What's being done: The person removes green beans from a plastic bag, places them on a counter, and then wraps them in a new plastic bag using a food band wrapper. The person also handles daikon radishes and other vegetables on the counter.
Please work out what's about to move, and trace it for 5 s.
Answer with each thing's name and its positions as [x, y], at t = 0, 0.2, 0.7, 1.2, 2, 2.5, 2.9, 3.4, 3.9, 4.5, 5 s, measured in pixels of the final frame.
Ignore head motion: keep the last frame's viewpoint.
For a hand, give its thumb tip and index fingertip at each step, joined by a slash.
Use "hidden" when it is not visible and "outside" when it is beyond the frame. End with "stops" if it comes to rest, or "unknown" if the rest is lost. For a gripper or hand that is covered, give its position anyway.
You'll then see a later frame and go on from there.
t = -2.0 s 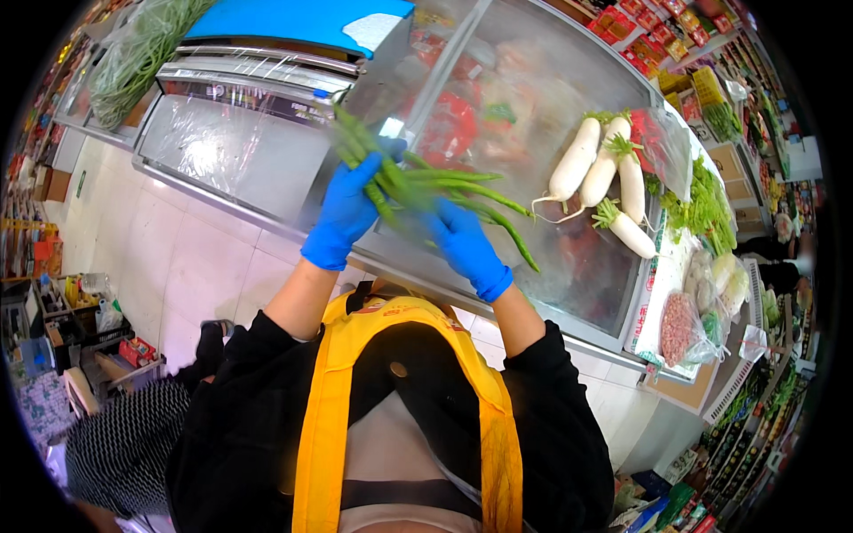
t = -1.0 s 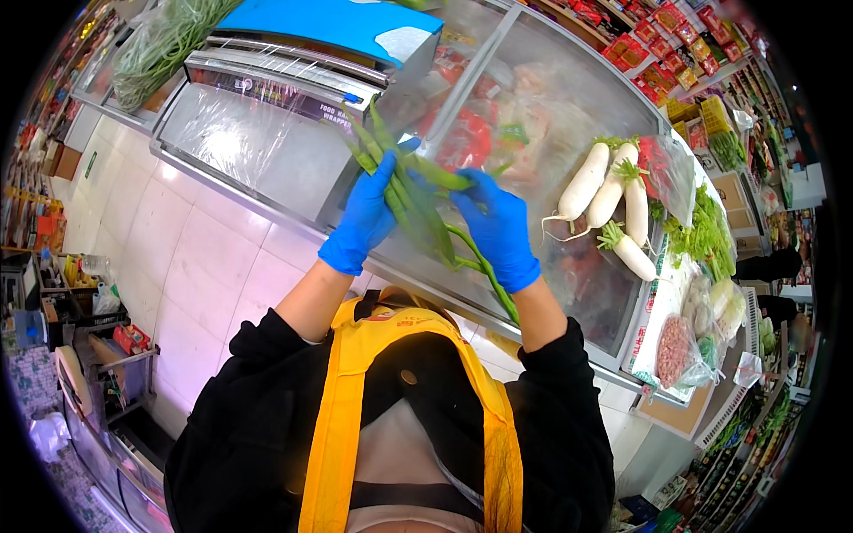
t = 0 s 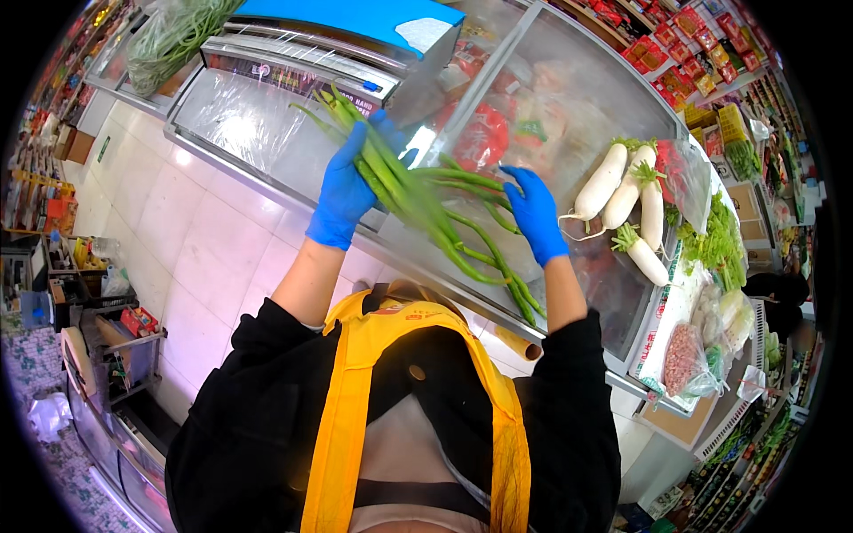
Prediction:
bunch of long green peppers: [389, 180] [390, 181] [409, 172] [422, 179] [404, 175] [412, 155] [418, 170] [421, 183] [421, 186] [420, 181] [418, 191]
long green pepper: [460, 177] [466, 175] [528, 173] [519, 160] hidden hidden hidden hidden hidden hidden hidden
long green pepper: hidden hidden hidden hidden hidden [535, 221] [500, 201] [545, 143] [511, 141] [491, 210] [493, 223]
left hand: [353, 130]/[378, 116] [353, 127]/[381, 111] [404, 138]/[418, 124] [423, 151]/[433, 136] [375, 127]/[394, 114] [401, 142]/[427, 110] [403, 124]/[413, 125] [408, 135]/[417, 135] [407, 139]/[421, 142] [412, 156]/[422, 135] [412, 156]/[420, 137]
right hand: [504, 185]/[505, 169] [493, 183]/[496, 168] [519, 162]/[503, 145] [514, 154]/[491, 133] [436, 168]/[454, 125] [426, 214]/[425, 189] [499, 203]/[511, 191] [531, 167]/[518, 162] [569, 158]/[553, 145] [483, 210]/[470, 202] [475, 237]/[468, 241]

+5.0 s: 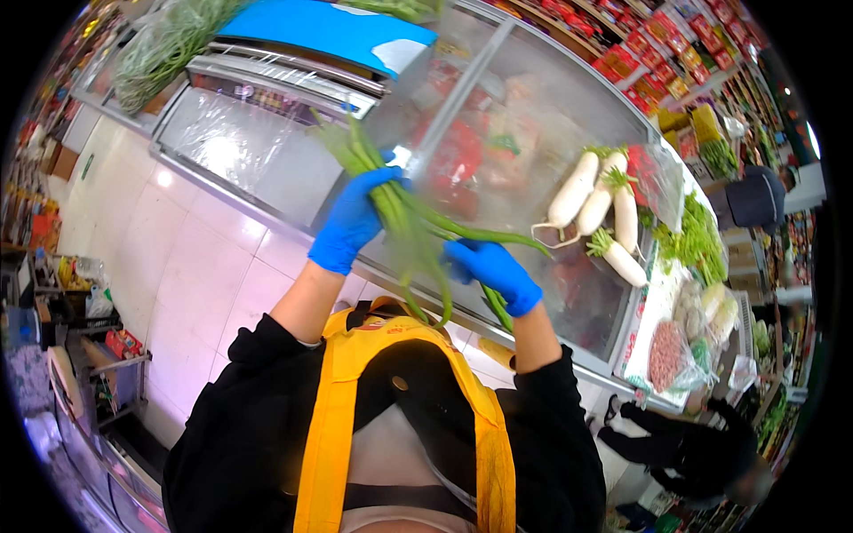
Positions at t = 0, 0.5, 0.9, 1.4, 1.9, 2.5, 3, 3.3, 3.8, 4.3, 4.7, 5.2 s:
bunch of long green peppers: [393, 207] [401, 193] [394, 204] [385, 184] [378, 178] [378, 199] [379, 199] [378, 191] [376, 188] [390, 201] [379, 183] [378, 190]
long green pepper: hidden hidden hidden hidden hidden [464, 137] [362, 173] [361, 177] hidden hidden hidden hidden
left hand: [386, 173]/[393, 155] [396, 165]/[403, 150] [378, 159]/[389, 161] [349, 154]/[393, 159] [395, 163]/[399, 162] [368, 153]/[377, 160] [336, 160]/[377, 157] [329, 161]/[377, 153] [357, 152]/[373, 144] [364, 158]/[384, 149] [392, 172]/[390, 153] [385, 169]/[387, 154]
right hand: [449, 247]/[443, 253] [422, 229]/[433, 194] [454, 197]/[449, 191] [400, 203]/[402, 185] [400, 220]/[400, 195] [469, 183]/[457, 183] [407, 201]/[400, 181] [393, 207]/[393, 184] [403, 230]/[408, 214] [443, 195]/[444, 174] [419, 213]/[415, 183] [429, 233]/[430, 205]

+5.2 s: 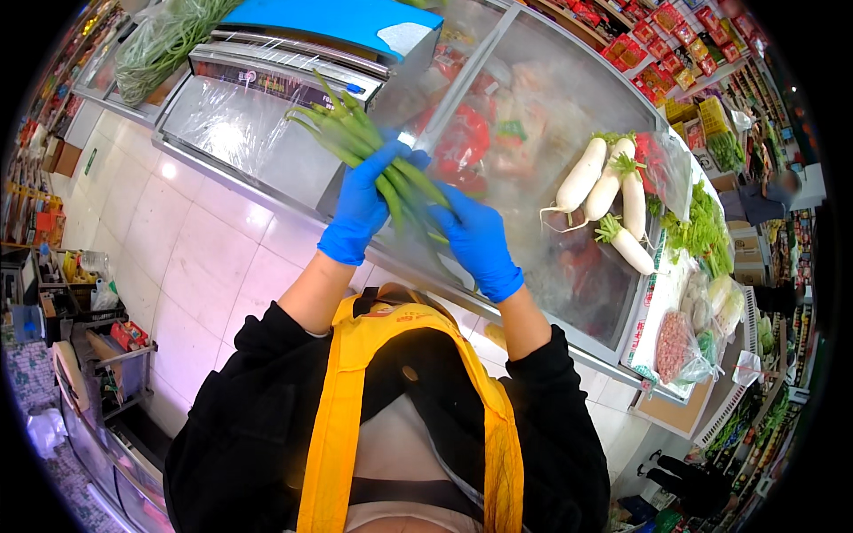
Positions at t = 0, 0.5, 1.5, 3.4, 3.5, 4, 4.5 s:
bunch of long green peppers: [386, 171] [409, 168] [346, 177] [321, 177] [326, 178] [348, 174] [366, 181]
curved light green pepper: hidden hidden [453, 206] [453, 203] [451, 198] [492, 171] [449, 168]
left hand: [394, 149]/[397, 134] [440, 167]/[438, 149] [332, 137]/[338, 131] [286, 134]/[292, 136] [299, 135]/[306, 137] [332, 133]/[340, 129] [355, 142]/[364, 141]
right hand: [438, 216]/[440, 187] [395, 133]/[406, 118] [566, 170]/[569, 153] [481, 213]/[486, 201] [474, 211]/[479, 201] [495, 180]/[485, 161] [494, 176]/[496, 175]

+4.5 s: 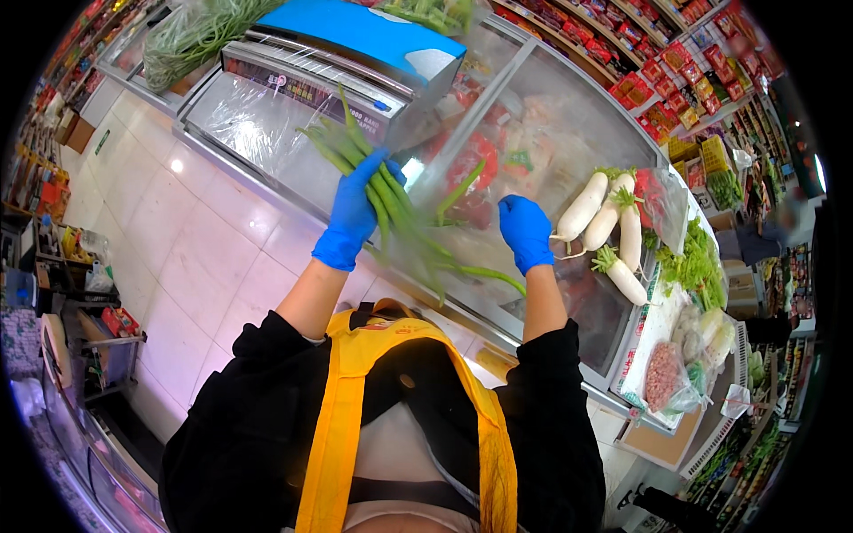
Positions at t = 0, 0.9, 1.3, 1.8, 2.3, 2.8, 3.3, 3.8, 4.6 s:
bunch of long green peppers: [384, 193] [393, 197] [395, 201] [368, 198] [371, 200] [376, 196] [403, 209] [401, 213] [400, 219]
curved light green pepper: [460, 191] [473, 136] [399, 159] hidden hidden hidden hidden hidden hidden
slender green pepper: [486, 273] [486, 273] [486, 273] [486, 273] [536, 256] [529, 206] hidden hidden hidden
left hand: [378, 155]/[386, 156] [393, 162]/[400, 156] [388, 163]/[410, 158] [345, 157]/[353, 159] [342, 144]/[347, 152] [365, 153]/[372, 151] [403, 184]/[417, 171] [389, 171]/[408, 172] [386, 171]/[410, 173]
right hand: [501, 201]/[503, 201] [464, 177]/[457, 163] [410, 196]/[410, 181] [461, 226]/[466, 204] [534, 253]/[535, 236] [524, 232]/[528, 231] [432, 213]/[428, 211] [425, 204]/[425, 214] [414, 213]/[414, 209]

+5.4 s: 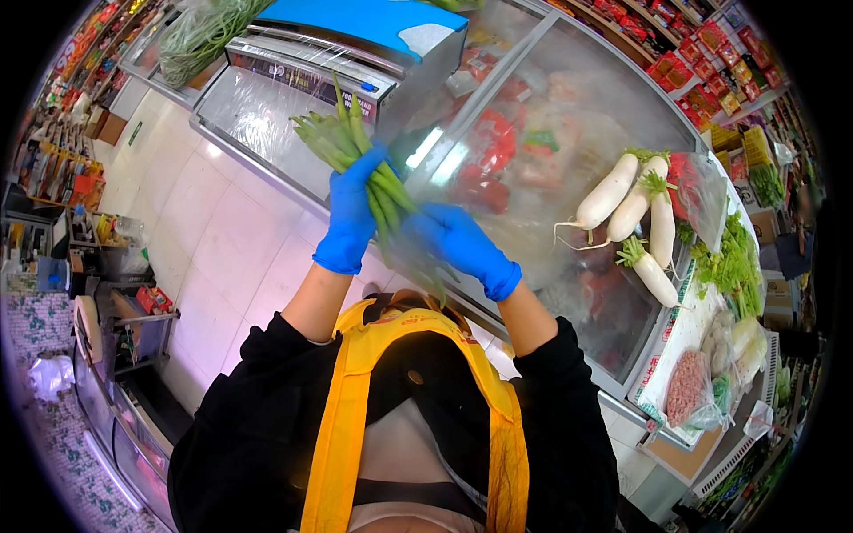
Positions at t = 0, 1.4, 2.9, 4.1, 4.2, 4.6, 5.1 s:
bunch of long green peppers: [376, 187] [173, 253] [156, 151] [232, 106] [230, 103] [220, 101] [215, 102]
left hand: [375, 152]/[377, 145] [162, 233]/[169, 227] [157, 143]/[165, 134] [214, 113]/[244, 82] [214, 108]/[240, 85] [208, 94]/[234, 77] [219, 106]/[244, 83]
right hand: [415, 222]/[407, 225] [194, 257]/[198, 272] [162, 160]/[177, 133] [240, 138]/[244, 98] [235, 133]/[239, 94] [212, 136]/[229, 99] [193, 108]/[230, 61]

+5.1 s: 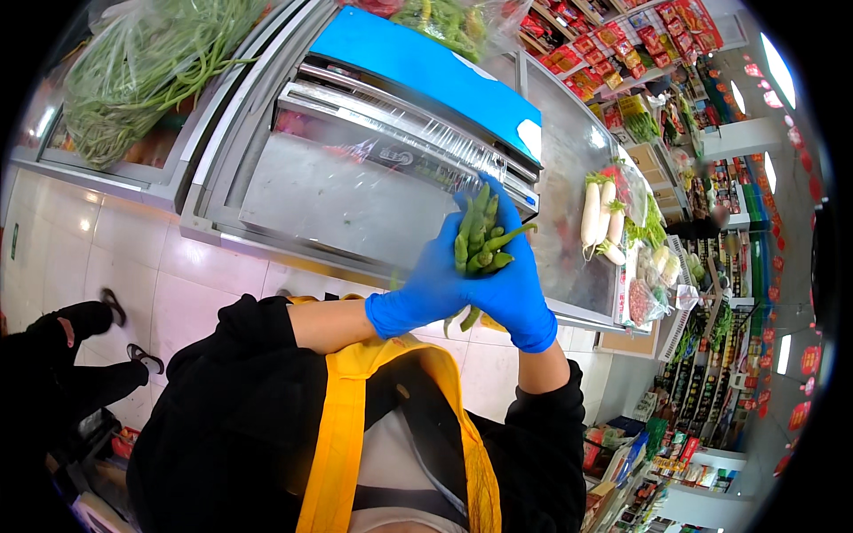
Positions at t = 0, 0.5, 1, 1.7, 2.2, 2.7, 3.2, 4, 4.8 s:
bunch of long green peppers: [477, 247] [499, 252] [503, 266] [454, 256] [418, 194] [383, 202] [390, 211] [373, 209] [394, 213]
clear plastic wrap film: [360, 193] [360, 193] [360, 193] [360, 193] [360, 193] [360, 193] [340, 193] [350, 193] [406, 197]
left hand: [491, 254]/[484, 213] [485, 242]/[489, 221] [477, 252]/[487, 218] [475, 282]/[472, 230] [423, 230]/[419, 145] [303, 252]/[311, 220] [339, 179]/[341, 174] [339, 161]/[335, 161] [395, 201]/[390, 193]
right hand: [448, 258]/[483, 185] [471, 254]/[493, 206] [485, 260]/[509, 219] [416, 313]/[449, 251] [452, 220]/[438, 163] [398, 214]/[383, 183] [396, 210]/[382, 182] [355, 221]/[353, 173] [453, 283]/[432, 308]

